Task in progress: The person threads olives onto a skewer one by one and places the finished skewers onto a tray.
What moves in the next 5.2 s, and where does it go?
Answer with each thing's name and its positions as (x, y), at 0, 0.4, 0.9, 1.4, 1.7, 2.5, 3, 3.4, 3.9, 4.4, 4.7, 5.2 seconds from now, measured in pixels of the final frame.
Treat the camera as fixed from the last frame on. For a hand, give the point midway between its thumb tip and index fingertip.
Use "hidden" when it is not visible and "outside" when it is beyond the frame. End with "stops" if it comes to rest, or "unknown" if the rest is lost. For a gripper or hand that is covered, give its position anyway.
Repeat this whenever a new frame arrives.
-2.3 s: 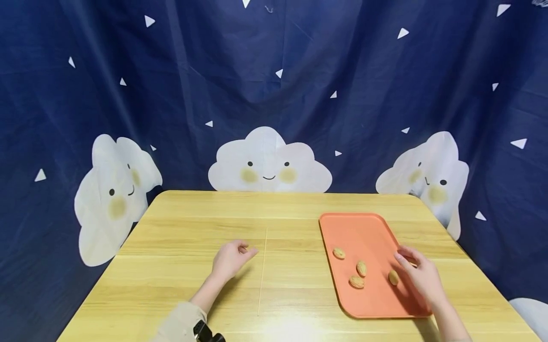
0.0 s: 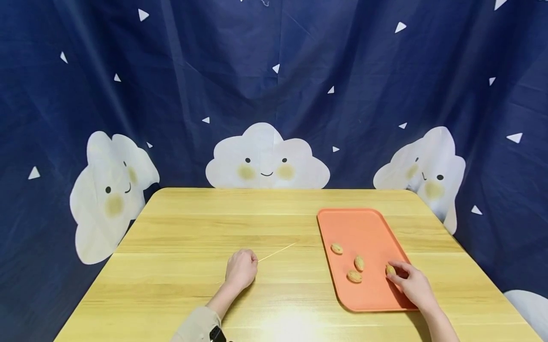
thin wooden skewer: (264, 258) (265, 258) (263, 254) (261, 254) (265, 251) (273, 258) (276, 257) (280, 257) (282, 259) (282, 261) (284, 260) (287, 259)
yellow-green olive: (390, 271) (390, 271) (391, 271) (389, 264) (384, 260) (359, 253) (339, 254) (333, 255) (331, 257) stops
right hand: (388, 271) (388, 271) (390, 270) (386, 263) (381, 259) (356, 253) (335, 256) (330, 257) stops

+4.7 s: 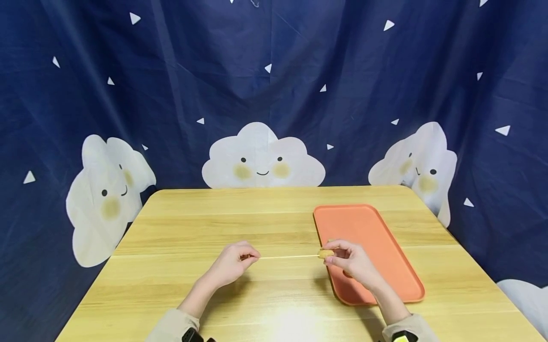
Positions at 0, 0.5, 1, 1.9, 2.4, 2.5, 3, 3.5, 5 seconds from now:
thin wooden skewer: (280, 256) (283, 256) (286, 254) (291, 252) (293, 250) (293, 250) (298, 249) (302, 249) (303, 247)
yellow-green olive: (325, 254) (323, 253) (324, 251) (338, 250) (339, 248) (339, 248) (339, 247) (338, 246) (326, 246)
left hand: (257, 261) (260, 260) (264, 258) (259, 255) (261, 254) (261, 253) (264, 253) (268, 253) (270, 251)
right hand: (324, 256) (322, 255) (323, 254) (337, 252) (337, 250) (336, 250) (336, 249) (335, 248) (323, 246)

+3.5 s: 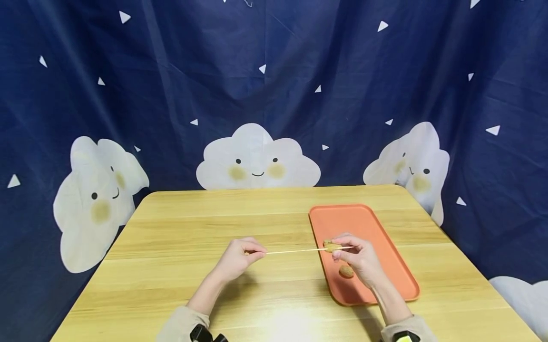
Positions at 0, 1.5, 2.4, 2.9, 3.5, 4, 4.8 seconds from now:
yellow-green olive: (334, 248) (322, 247) (313, 245) (308, 246) (300, 247) (296, 248) (293, 251)
right hand: (331, 250) (319, 248) (311, 247) (307, 249) (299, 248) (296, 250) (292, 252)

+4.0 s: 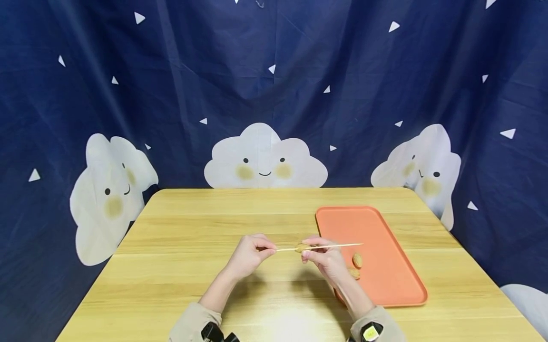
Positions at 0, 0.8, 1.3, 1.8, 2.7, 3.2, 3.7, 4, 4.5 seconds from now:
thin wooden skewer: (306, 248) (310, 250) (311, 250) (311, 249) (311, 251) (311, 250) (304, 248) (299, 249) (295, 251)
yellow-green olive: (302, 248) (299, 251) (300, 251) (300, 250) (301, 252) (299, 252) (290, 251) (286, 252) (283, 254)
right hand: (302, 250) (298, 252) (298, 253) (299, 253) (299, 254) (300, 252) (335, 251) (357, 250) (356, 254)

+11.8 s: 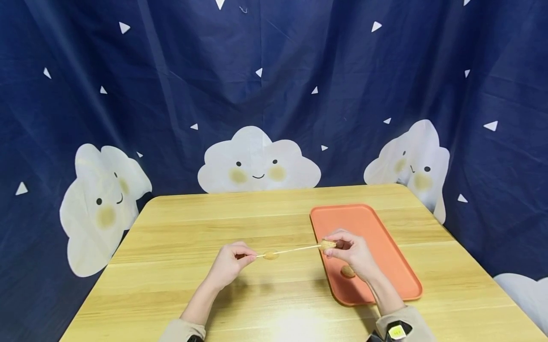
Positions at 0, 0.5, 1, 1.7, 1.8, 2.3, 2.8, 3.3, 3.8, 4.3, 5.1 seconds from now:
yellow-green olive: (328, 245) (326, 246) (324, 245) (325, 243) (325, 242) (322, 241) (317, 243) (312, 244) (308, 244) (306, 245) (301, 246)
right hand: (324, 247) (322, 247) (321, 247) (325, 244) (325, 244) (323, 243) (318, 245) (313, 246) (310, 245) (306, 246) (302, 247)

